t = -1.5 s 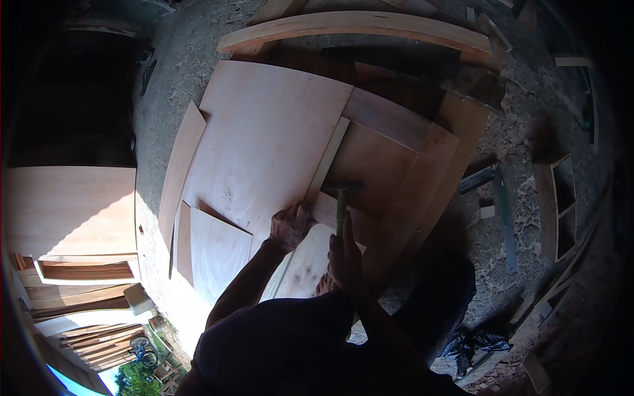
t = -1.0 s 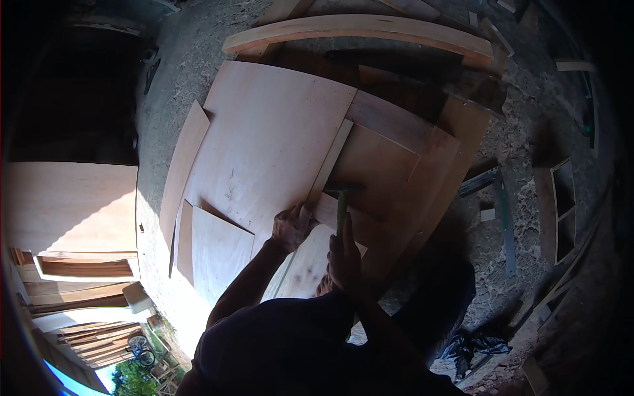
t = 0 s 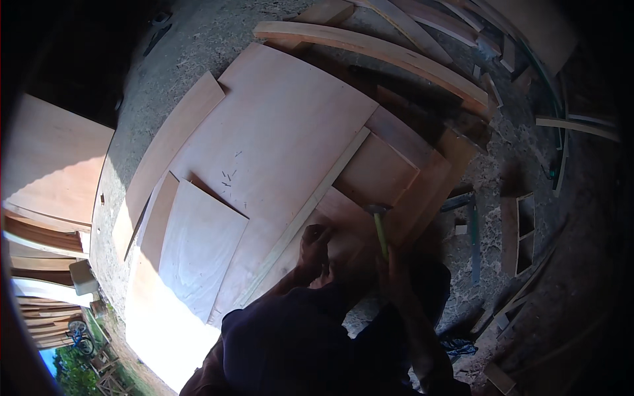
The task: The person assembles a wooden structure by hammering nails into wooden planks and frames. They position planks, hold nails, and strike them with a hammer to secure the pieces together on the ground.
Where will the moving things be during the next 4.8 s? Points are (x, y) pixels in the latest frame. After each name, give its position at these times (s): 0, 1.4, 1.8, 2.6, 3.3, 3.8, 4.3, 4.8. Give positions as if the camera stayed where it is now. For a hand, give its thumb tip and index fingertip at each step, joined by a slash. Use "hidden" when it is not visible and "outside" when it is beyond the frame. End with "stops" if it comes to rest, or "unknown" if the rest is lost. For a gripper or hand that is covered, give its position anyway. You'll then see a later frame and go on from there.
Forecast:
hammer with green handle: (379, 229) (351, 147) (369, 189) (315, 129) (311, 131) (298, 143) (270, 219) (298, 242)
left hand: (329, 234)/(327, 233) (305, 269)/(309, 259) (305, 306)/(294, 301) (299, 309)/(287, 303) (283, 305)/(276, 304) (266, 316)/(261, 314) (317, 222)/(318, 214) (314, 206)/(312, 195)
right hand: (377, 258)/(383, 240) (376, 166)/(381, 156) (395, 187)/(392, 178) (329, 139)/(335, 129) (325, 139)/(330, 124) (311, 146)/(321, 135) (286, 207)/(285, 189) (289, 222)/(283, 233)

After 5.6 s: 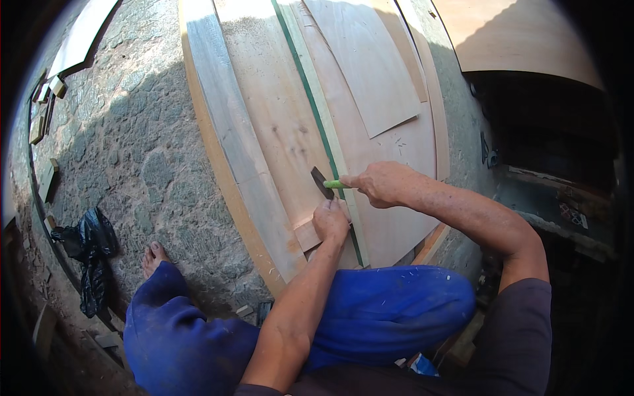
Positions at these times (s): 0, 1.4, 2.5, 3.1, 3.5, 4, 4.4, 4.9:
hammer with green handle: (336, 184) (317, 181) (303, 169) (318, 182) (298, 153) (303, 167) (307, 177) (345, 151)
left hand: (335, 199)/(335, 202) (290, 200)/(279, 191) (265, 191)/(238, 176) (266, 189)/(237, 175) unknown
right hand: (367, 183)/(344, 174) (354, 182)/(330, 169) (357, 170)/(326, 157) (365, 178)/(330, 165) (360, 182)/(323, 163) (360, 187)/(326, 170) (365, 197)/(332, 183) (341, 172)/(349, 145)

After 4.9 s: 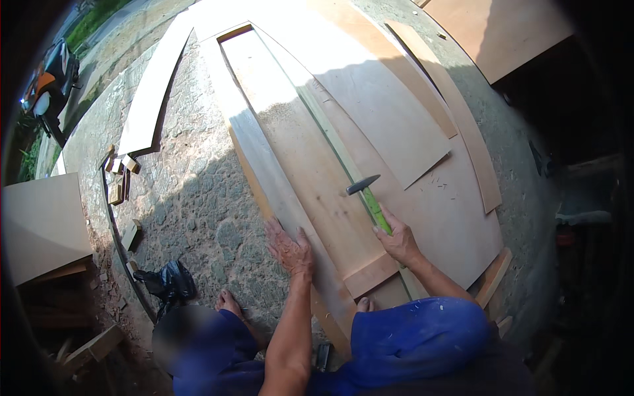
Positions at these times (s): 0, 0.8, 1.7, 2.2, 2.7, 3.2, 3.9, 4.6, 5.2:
hammer with green handle: (374, 208) (426, 241) stops
pale plywood panel: (369, 104) (351, 85) (322, 91) (267, 119) (264, 142) (288, 159) (304, 160) (279, 145) (267, 127)
left hand: (297, 232)/(271, 221) (260, 123)/(248, 114) (243, 107)/(240, 94) (213, 112)/(226, 112) (217, 118)/(224, 118) (227, 110)/(234, 109) (233, 105)/(234, 107) (237, 97)/(213, 85) (232, 59)/(216, 53)
right hand: (377, 226)/(382, 201) (424, 178)/(434, 169) (426, 203)/(430, 211) (369, 279)/(377, 277) (363, 291)/(372, 289) (356, 278)/(372, 277) (372, 268)/(386, 268) (380, 264)/(398, 265) (388, 278)/(403, 284)

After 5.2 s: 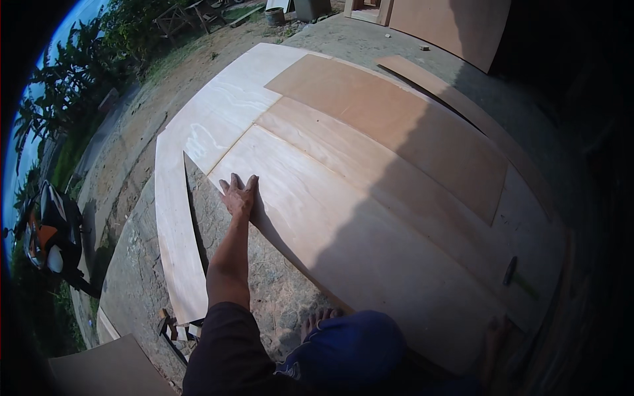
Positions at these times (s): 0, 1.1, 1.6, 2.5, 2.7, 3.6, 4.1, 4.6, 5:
hammer with green handle: (521, 281) (521, 281) (521, 281) (332, 149) (271, 126) (257, 120) (246, 109) (248, 114) (261, 119)
pale plywood panel: (342, 247) (348, 248) (341, 241) (298, 202) stops
left hand: (256, 179)/(231, 175) (248, 176)/(229, 171) (250, 169)/(234, 162) (254, 143)/(246, 133) (254, 141)/(246, 133) (255, 142)/(249, 132) stops
right hand: (494, 319)/(505, 316) (490, 318)/(498, 321) (518, 298)/(526, 282) (357, 181)/(356, 163) (293, 151)/(289, 129) (283, 144)/(276, 124) (275, 144)/(264, 120) (280, 147)/(269, 125) (284, 146)/(278, 129)

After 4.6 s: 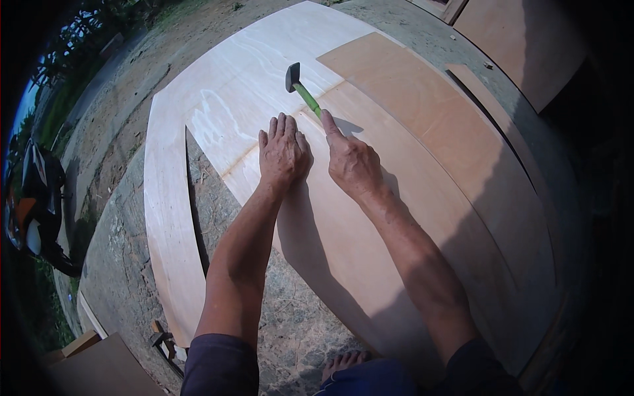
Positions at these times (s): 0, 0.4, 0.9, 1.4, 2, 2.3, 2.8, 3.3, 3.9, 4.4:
hammer with green handle: (308, 99) (326, 111) (422, 222) (422, 222) (422, 222) (422, 222) (416, 212) (373, 196) (234, 171) (231, 171)
small metal nail: hidden hidden hidden hidden (396, 260) (354, 241) (239, 185) (230, 175) (233, 172) (235, 168)
left hand: (301, 135)/(290, 116) (303, 130)/(292, 112) (270, 149)/(254, 135) (260, 170)/(252, 157) (392, 260)/(397, 258) (351, 239)/(355, 242) (230, 178)/(226, 175) (233, 169)/(224, 168) (233, 169)/(227, 171) (243, 181)/(241, 176)
right hand: (342, 155)/(332, 119) (346, 154)/(340, 126) (460, 256)/(460, 249) (523, 277)/(526, 276) (401, 261)/(405, 261) (358, 250)/(364, 245) (418, 229)/(424, 208) (369, 218)/(372, 203) (270, 202)/(256, 172) (266, 199)/(254, 170)

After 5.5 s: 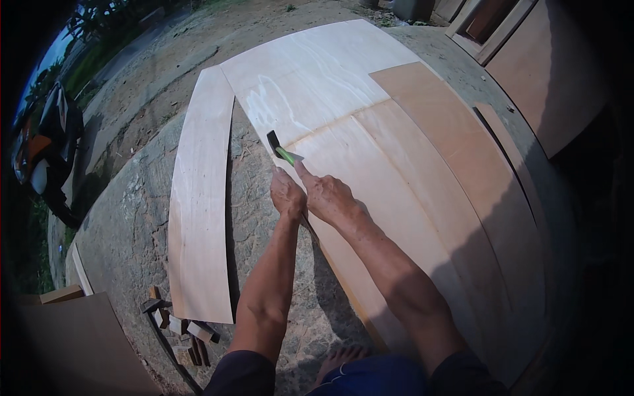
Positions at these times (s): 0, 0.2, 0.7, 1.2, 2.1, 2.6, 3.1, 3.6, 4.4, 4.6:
hammer with green handle: (285, 155) (323, 183) (416, 275) (416, 275) (416, 275) (416, 275) (413, 268) (378, 221) (327, 136) (340, 114)
small metal nail: hidden hidden hidden hidden hidden (434, 258) (322, 150) (309, 135) stops
left hand: (279, 168)/(284, 173) (274, 172)/(278, 179) (266, 164)/(261, 165) (296, 170)/(289, 150) (348, 204)/(347, 189) (430, 265)/(436, 254) (332, 158)/(326, 147) (312, 135)/(304, 131) (311, 137)/(302, 130) (304, 136)/(294, 129)
right hand: (312, 195)/(303, 163) (336, 222)/(334, 203) (508, 319)/(508, 315) (517, 316)/(516, 317) (524, 307)/(525, 308) (437, 260)/(440, 264) (427, 284)/(434, 267) (388, 261)/(392, 251) (340, 170)/(343, 145) (341, 168)/(346, 141)

